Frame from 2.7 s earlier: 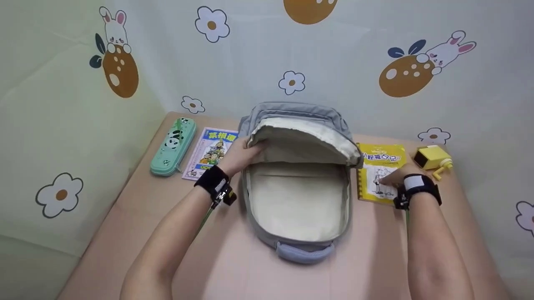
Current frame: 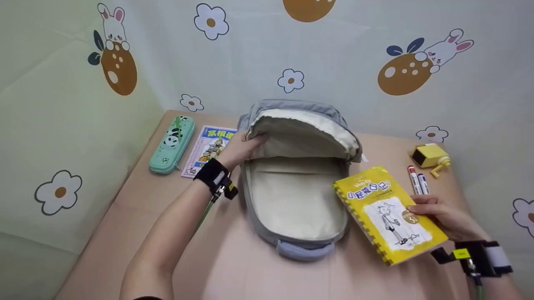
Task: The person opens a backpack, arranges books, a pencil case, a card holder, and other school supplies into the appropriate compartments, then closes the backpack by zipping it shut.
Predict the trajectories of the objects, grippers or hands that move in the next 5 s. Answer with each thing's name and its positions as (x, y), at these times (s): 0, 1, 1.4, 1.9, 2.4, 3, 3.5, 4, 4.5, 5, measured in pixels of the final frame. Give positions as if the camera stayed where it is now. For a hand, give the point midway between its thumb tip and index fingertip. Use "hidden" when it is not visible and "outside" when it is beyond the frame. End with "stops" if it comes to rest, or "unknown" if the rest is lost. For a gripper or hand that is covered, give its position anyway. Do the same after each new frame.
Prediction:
yellow book: (390, 214) (303, 179) (294, 174) (292, 173) (291, 180) stops
left hand: (264, 135) (266, 136) (265, 136) (265, 134) (265, 137) (266, 136) (265, 135) (265, 136) (264, 139) (230, 128)
right hand: (401, 207) (320, 176) (308, 165) (307, 164) (330, 176) (352, 158) (339, 156) (346, 155) (343, 149) (345, 150)

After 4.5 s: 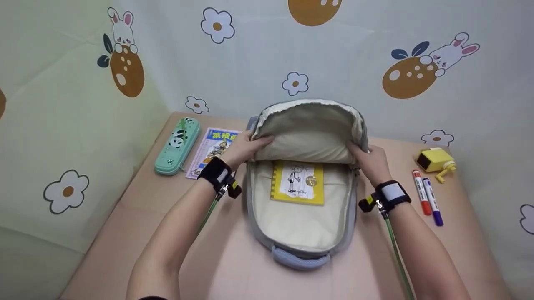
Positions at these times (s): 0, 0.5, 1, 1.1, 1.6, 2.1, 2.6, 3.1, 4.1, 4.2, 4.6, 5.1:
pink illustrated book: (213, 152) (213, 152) (213, 152) (213, 152) (219, 155) (221, 154) (218, 154) (207, 140) (295, 209) (296, 211) (297, 199) (300, 182)
left hand: (269, 141) (235, 130) (219, 170) (217, 171) (210, 169) (200, 161) (194, 154) (183, 145) (271, 200) (273, 203) (276, 197) (280, 184)

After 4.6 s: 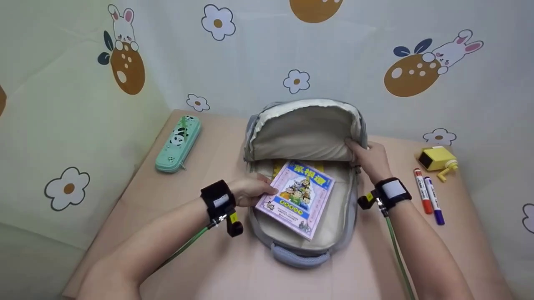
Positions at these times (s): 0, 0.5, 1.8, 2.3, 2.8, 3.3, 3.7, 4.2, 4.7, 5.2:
pink illustrated book: (296, 197) (300, 180) (298, 175) (297, 177) (297, 177) (297, 177) (297, 177) hidden hidden hidden
left hand: (277, 195) (281, 182) (271, 169) (246, 146) (259, 152) (256, 154) (252, 160) (251, 162) (250, 173) (251, 180)
right hand: (350, 151) (351, 151) (351, 151) (351, 151) (350, 152) (351, 157) (357, 162) (355, 170) (349, 182) (346, 188)

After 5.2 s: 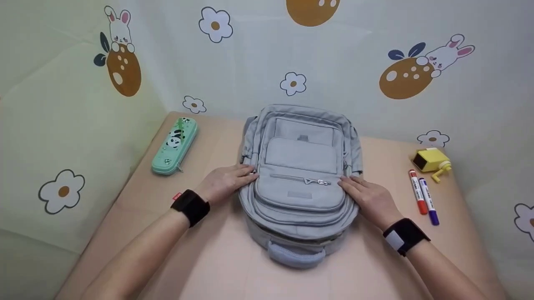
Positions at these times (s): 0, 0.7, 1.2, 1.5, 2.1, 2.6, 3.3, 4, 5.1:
left hand: (248, 182) (246, 185) (270, 185) (309, 199) (355, 211) (345, 212) (335, 202) (334, 200) (343, 201)
right hand: (342, 189) (347, 190) (353, 188) (351, 188) (353, 187) (353, 186) (351, 184) (352, 182) (359, 183)

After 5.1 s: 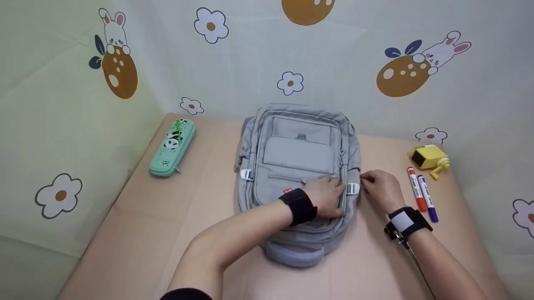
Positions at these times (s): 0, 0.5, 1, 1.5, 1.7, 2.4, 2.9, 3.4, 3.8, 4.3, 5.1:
left hand: (342, 200) (341, 199) (343, 204) (337, 214) (336, 214) (336, 215) (337, 216) (335, 227) (324, 233) (325, 229) (323, 229)
right hand: (358, 181) (363, 192) (362, 195) (363, 195) (363, 196) (362, 206) (360, 210) (362, 210) (362, 211) (363, 213) (356, 225)

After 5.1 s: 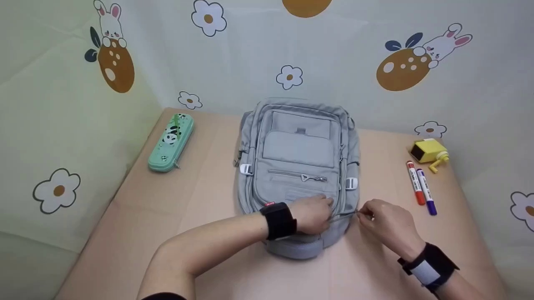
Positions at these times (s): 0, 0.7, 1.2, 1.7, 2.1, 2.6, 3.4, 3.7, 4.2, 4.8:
left hand: (323, 222) (311, 233) (290, 234) (289, 233) (290, 233) (290, 234) (271, 233) (264, 230) stops
right hand: (356, 218) (357, 220) (357, 221) (358, 224) (353, 229) (345, 236) (347, 236) (349, 238) (344, 241) (327, 249)

